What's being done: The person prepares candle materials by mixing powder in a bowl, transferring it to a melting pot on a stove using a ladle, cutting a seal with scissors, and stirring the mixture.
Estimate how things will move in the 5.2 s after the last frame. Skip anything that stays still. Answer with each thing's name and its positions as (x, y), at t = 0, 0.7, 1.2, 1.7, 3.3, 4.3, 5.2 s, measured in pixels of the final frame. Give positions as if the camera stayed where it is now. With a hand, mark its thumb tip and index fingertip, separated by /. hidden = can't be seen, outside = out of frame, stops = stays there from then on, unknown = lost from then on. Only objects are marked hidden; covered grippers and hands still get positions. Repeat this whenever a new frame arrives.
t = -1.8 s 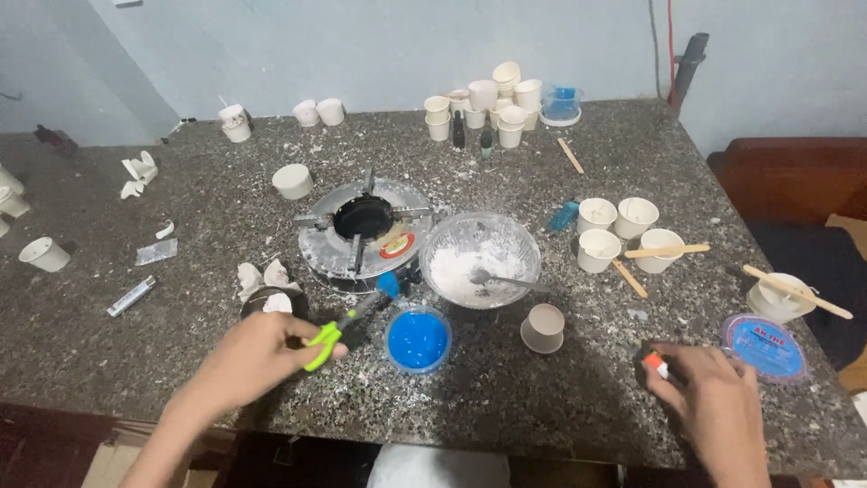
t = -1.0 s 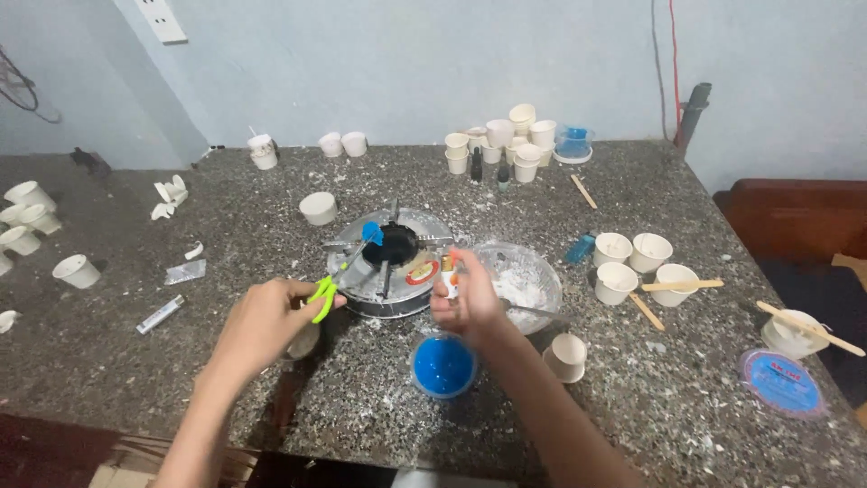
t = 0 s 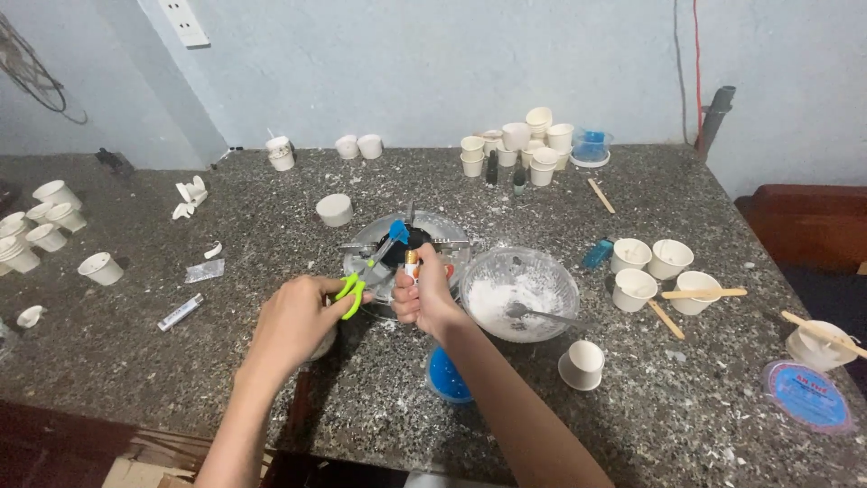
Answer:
green-handled scissors: (362, 277) (363, 270) (367, 267) (349, 328) (389, 379) stops
white and orange lighter: (412, 268) (435, 295) (562, 372) (700, 455) (671, 407) stops
small blue gel chunk: (400, 232) (400, 231) (393, 247) (387, 262) (387, 262) (387, 262) hidden
small melting pot with wooden handle: (324, 343) (324, 343) (324, 343) hidden (308, 342) (358, 234) (391, 249)
left hand: (355, 309)/(353, 302) (360, 300)/(354, 303) (371, 282)/(333, 289) (355, 345)/(340, 367) (309, 411)/(280, 385) (334, 293)/(329, 293) (362, 292)/(354, 285)
right hand: (411, 248)/(412, 279) (439, 281)/(439, 284) unknown

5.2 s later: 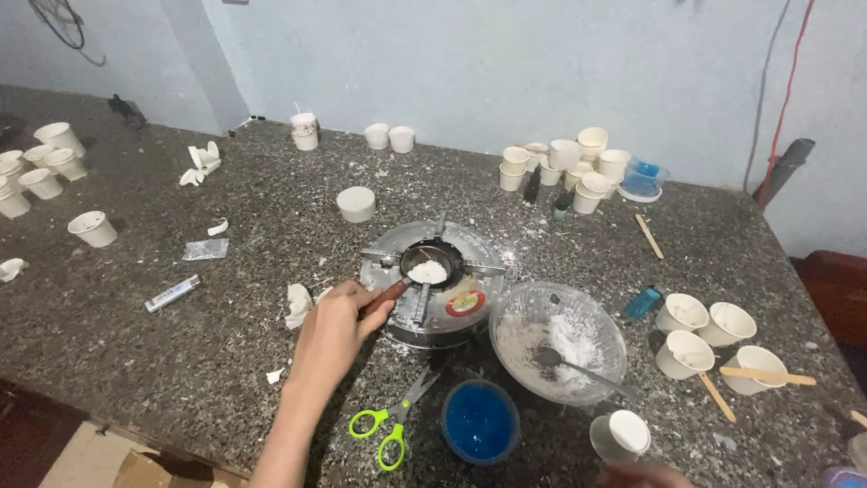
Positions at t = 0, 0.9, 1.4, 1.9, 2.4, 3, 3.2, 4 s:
right hand: (606, 477)/(594, 462) (488, 338)/(501, 289) (470, 346)/(491, 259) (474, 346)/(489, 258) (475, 351)/(486, 269) (462, 351)/(485, 279) (448, 354)/(478, 263) (462, 355)/(481, 267)

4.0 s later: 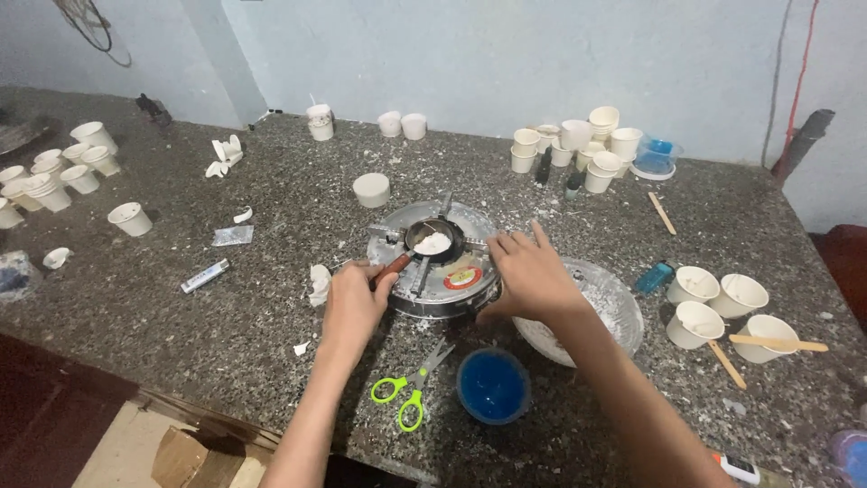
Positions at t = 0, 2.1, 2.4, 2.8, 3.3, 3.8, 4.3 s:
small melting pot with wooden handle: (432, 240) (392, 231) (386, 255) (421, 272) (433, 263) stops
round metal stove: (433, 258) (442, 278) stops
metal spoon: (593, 341) (593, 341) (593, 341) (593, 341) (603, 356) (614, 347) (595, 249)
left hand: (395, 280)/(384, 271) (353, 265)/(348, 260) (349, 291)/(341, 284) (369, 312)/(369, 301) (376, 309)/(385, 306) stops

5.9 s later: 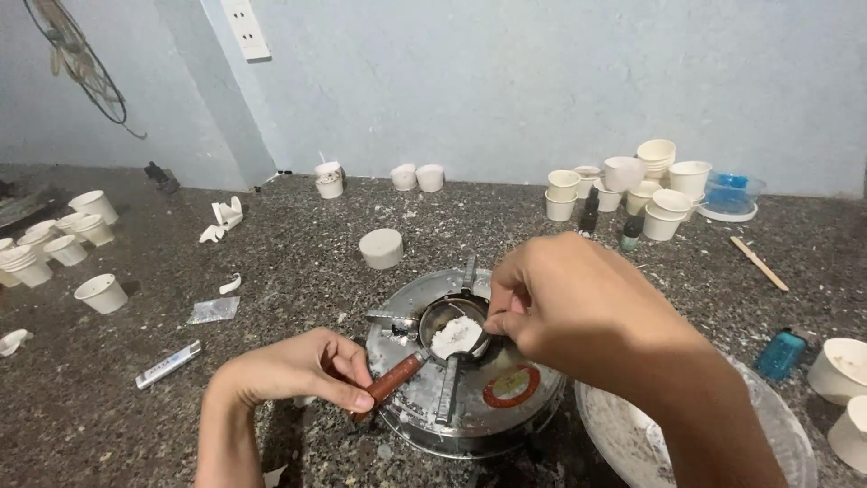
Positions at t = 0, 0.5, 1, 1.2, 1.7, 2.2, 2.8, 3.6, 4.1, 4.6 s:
metal spoon: (481, 342) (466, 348) hidden hidden hidden (486, 317) (483, 347) (452, 342) (470, 304) (468, 356)
right hand: (499, 329)/(505, 357) (503, 320)/(512, 343) (482, 325)/(493, 351) (493, 342)/(502, 368) (516, 316)/(500, 347) (513, 306)/(504, 334) (489, 332)/(503, 353) (483, 336)/(484, 346) (498, 298)/(492, 324) (508, 338)/(498, 364)

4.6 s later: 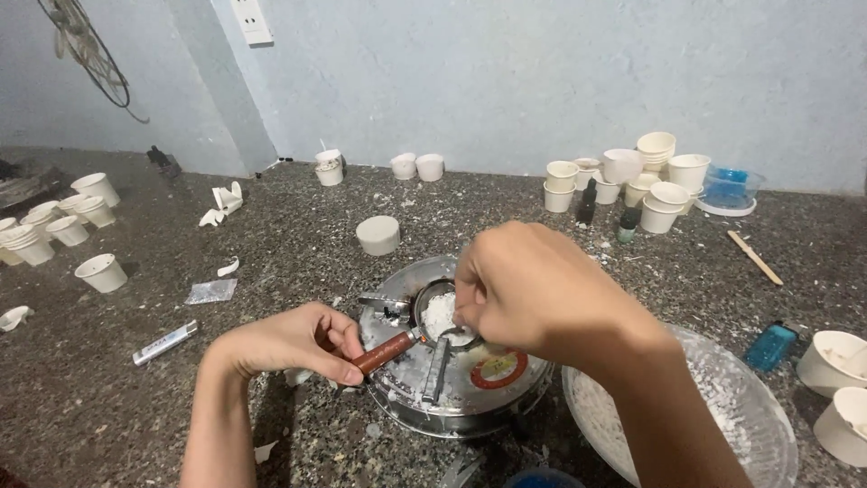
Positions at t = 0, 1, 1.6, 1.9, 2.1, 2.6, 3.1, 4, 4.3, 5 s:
metal spoon: (452, 332) hidden (460, 313) (463, 327) (457, 334) (449, 301) (463, 322) (454, 317) (451, 289) (454, 319)
right hand: (494, 315)/(482, 340) (504, 300)/(491, 334) (518, 304)/(515, 317) (522, 319)/(513, 328) (517, 320)/(505, 334) (505, 305)/(489, 342) (515, 312)/(500, 347) (513, 301)/(507, 321) (502, 285)/(495, 322) (494, 302)/(491, 328)

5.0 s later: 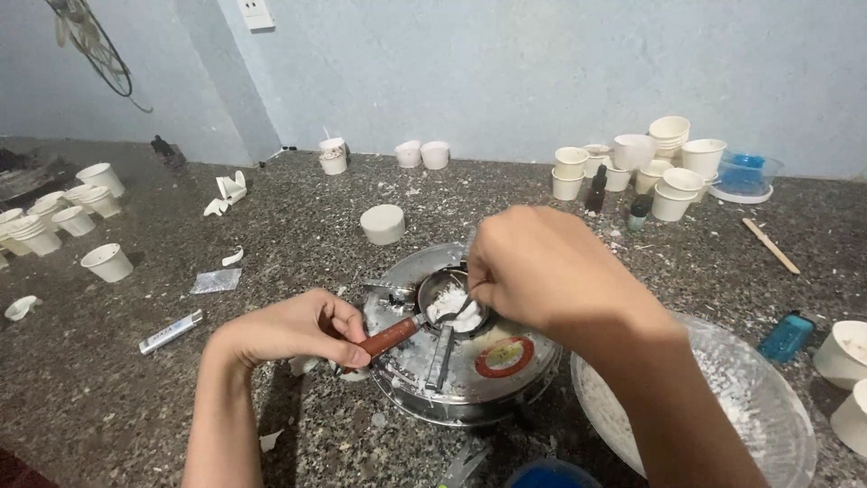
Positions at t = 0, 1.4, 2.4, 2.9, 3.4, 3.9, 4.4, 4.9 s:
metal spoon: (461, 308) (472, 285) (458, 287) (460, 277) (451, 287) (460, 281) stops
right hand: (502, 290)/(499, 318) (499, 261)/(492, 265) (484, 265)/(499, 294) (485, 269)/(493, 284) (487, 278)/(491, 314) (476, 272)/(468, 284) (481, 271)/(471, 274) (482, 270)/(472, 275)

